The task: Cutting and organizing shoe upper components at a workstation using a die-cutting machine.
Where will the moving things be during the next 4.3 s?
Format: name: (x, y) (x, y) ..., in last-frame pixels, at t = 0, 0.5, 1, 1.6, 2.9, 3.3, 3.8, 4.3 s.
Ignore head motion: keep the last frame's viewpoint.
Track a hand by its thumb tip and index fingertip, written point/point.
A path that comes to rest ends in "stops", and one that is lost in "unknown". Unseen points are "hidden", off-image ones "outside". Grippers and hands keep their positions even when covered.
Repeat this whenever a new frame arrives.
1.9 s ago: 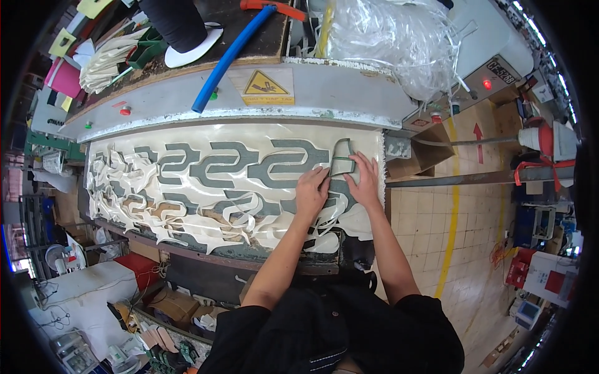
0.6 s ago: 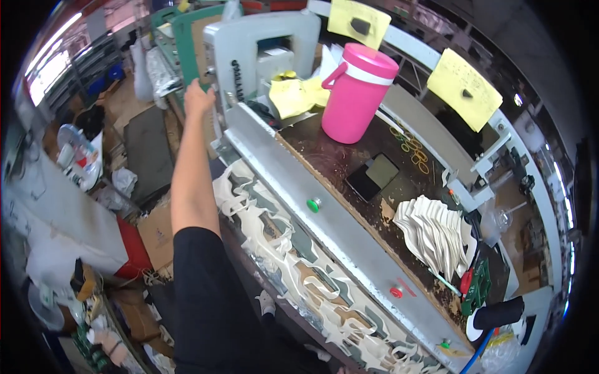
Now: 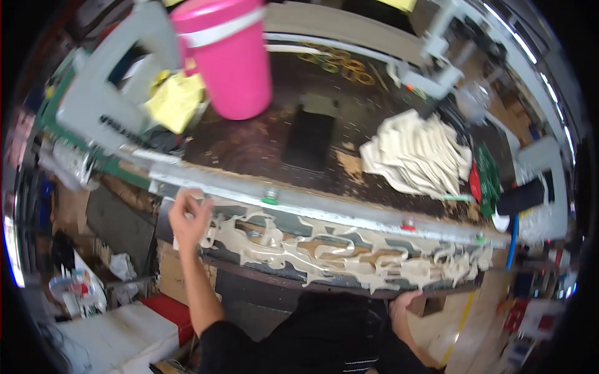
hammer with blue handle and red head: (514, 236) (514, 236) (514, 236) (514, 236) (514, 236) (514, 236) (522, 213) (482, 268)
large cream sheet with cut-outs: (332, 253) (332, 253) (382, 250) (389, 262) (459, 265) stops
sliding metal cutting table: (323, 285) (355, 275) (368, 280) (365, 302) (437, 318) stops
left hand: (204, 201)/(193, 189) (289, 213)/(279, 225) (340, 291)/(334, 277) (345, 300)/(337, 302) (490, 253)/(486, 237) (495, 263)/(495, 250) (519, 219)/(516, 217) (485, 279)/(477, 286)
right hand: (423, 287)/(411, 278) (438, 276)/(419, 275) (428, 275)/(434, 277) (420, 303)/(427, 300) (491, 254)/(493, 250) (489, 260)/(494, 252) (485, 258)/(486, 257) (486, 257)/(487, 256)

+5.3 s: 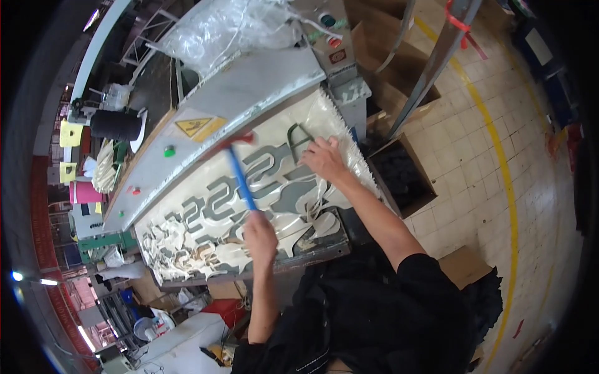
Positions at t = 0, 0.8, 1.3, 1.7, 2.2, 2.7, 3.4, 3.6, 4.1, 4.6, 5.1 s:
green metal cutting die: (300, 143) (301, 147) (294, 143) (299, 136) (302, 147) (302, 138) (327, 129) (311, 135) (318, 135) (321, 136) (315, 130)
hammer with blue handle and red head: (241, 180) (242, 185) (190, 242) (159, 250) (175, 175) (150, 134) stops
left hand: (257, 213)/(265, 225) (251, 216)/(265, 229) (223, 224)/(232, 220) (197, 241)/(222, 233) (187, 209)/(195, 215) (248, 156)/(240, 140) (312, 180)/(295, 161) (312, 181)/(298, 163) (306, 179)/(294, 165) (328, 178)/(314, 158) (330, 179)/(316, 158)
right hand: (303, 163)/(306, 161) (305, 165)/(308, 163) (298, 162)/(301, 159) (301, 156)/(305, 153) (297, 173)/(300, 156) (298, 152)/(305, 136) (334, 123)/(328, 116) (311, 138)/(312, 131) (331, 156)/(328, 146) (328, 157)/(332, 148) (323, 149)/(326, 140)

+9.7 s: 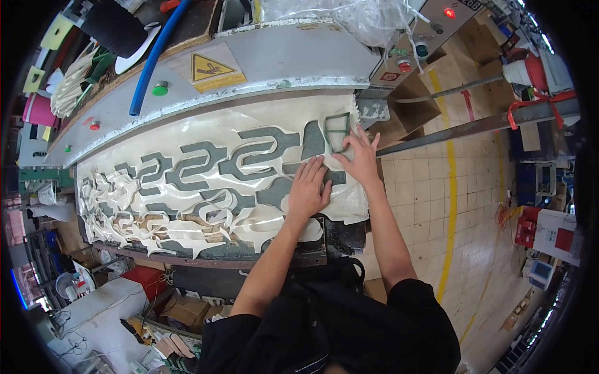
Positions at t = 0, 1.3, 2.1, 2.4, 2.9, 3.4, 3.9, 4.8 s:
green metal cutting die: (338, 132) (338, 146) (338, 148) (338, 148) (338, 148) (338, 150) (338, 147) hidden
large cream sheet with cut-outs: (201, 178) (201, 178) (201, 178) (202, 172) (200, 179) (197, 173) (197, 173) (188, 158)
sliding metal cutting table: (199, 263) (199, 263) (199, 263) (199, 263) (199, 263) (199, 263) (199, 263) (193, 216)
left hand: (330, 182)/(325, 165) (327, 182)/(323, 166) (323, 183)/(319, 166) (308, 169)/(308, 150) (308, 172)/(307, 162) (329, 192)/(324, 164) (324, 190)/(324, 165) (176, 77)/(164, 35)
right hand: (334, 153)/(347, 146) (333, 168)/(344, 164) (350, 168)/(363, 158) (358, 177)/(368, 173) (356, 190)/(369, 182) (334, 174)/(345, 161) (333, 170)/(344, 157) (305, 212)/(306, 198)

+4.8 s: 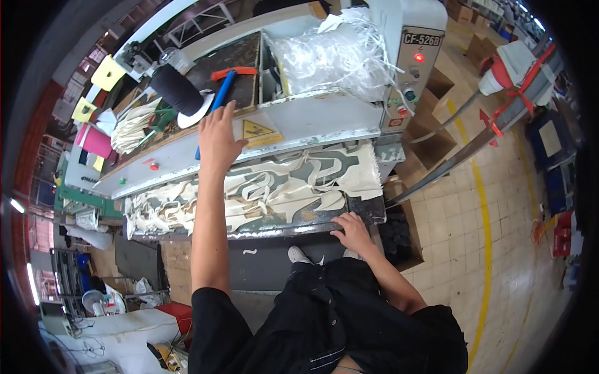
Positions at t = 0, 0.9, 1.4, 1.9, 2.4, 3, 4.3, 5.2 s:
green metal cutting die: hidden hidden hidden hidden (359, 176) (358, 177) (402, 206) (376, 266)
hammer with blue handle and red head: (218, 101) (218, 101) (218, 101) (216, 99) (277, 193) (329, 206) (296, 208) (269, 226)
large cream sheet with cut-outs: (241, 191) (253, 183) (253, 183) (239, 178) (247, 209) stops
sliding metal cutting table: (243, 235) (254, 228) (254, 228) (241, 231) (238, 279) stops
left hand: (239, 128)/(231, 101) (213, 150)/(194, 129) (210, 151)/(195, 129) (217, 121)/(206, 112) (284, 216)/(292, 222) (323, 226)/(315, 229) (303, 232)/(303, 240) (355, 183)/(349, 177)
right hand: (333, 232)/(334, 221) (328, 226)/(330, 214) (328, 227)/(329, 214) (328, 231)/(328, 219) (361, 200)/(364, 196) (362, 198)/(363, 198) (419, 199)/(412, 203) (390, 243)/(380, 253)

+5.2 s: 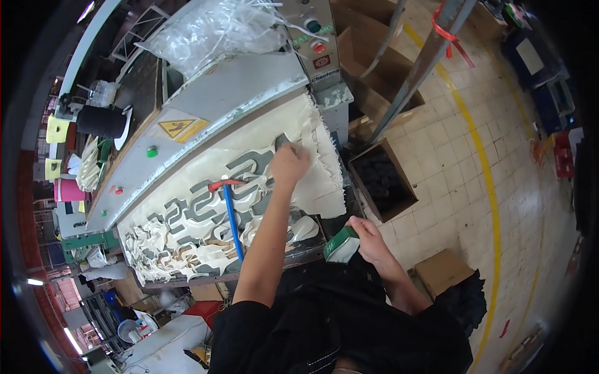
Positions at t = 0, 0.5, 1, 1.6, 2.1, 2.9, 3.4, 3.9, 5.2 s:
green metal cutting die: (342, 244) (339, 250) (336, 254) (340, 250) (298, 230) (247, 262) (360, 309) (404, 255) (107, 193)
small cream cut-out piece: hidden hidden hidden (243, 177) (284, 252) (299, 257) (341, 239) (400, 255) (147, 282)
left hand: (303, 151)/(295, 145) (303, 147)/(300, 141) (304, 145)/(298, 144) (236, 188)/(236, 187) (272, 261)/(265, 243) (227, 267)/(226, 262) (342, 246)/(345, 240) (391, 262)/(395, 253) (144, 281)/(149, 281)
right hand: (352, 215)/(343, 228) (345, 222)/(337, 235) (339, 227)/(332, 240) (346, 223)/(338, 236) (315, 208)/(303, 218) (262, 261)/(259, 266) (383, 316)/(375, 311) (420, 257)/(408, 258) (109, 198)/(107, 189)

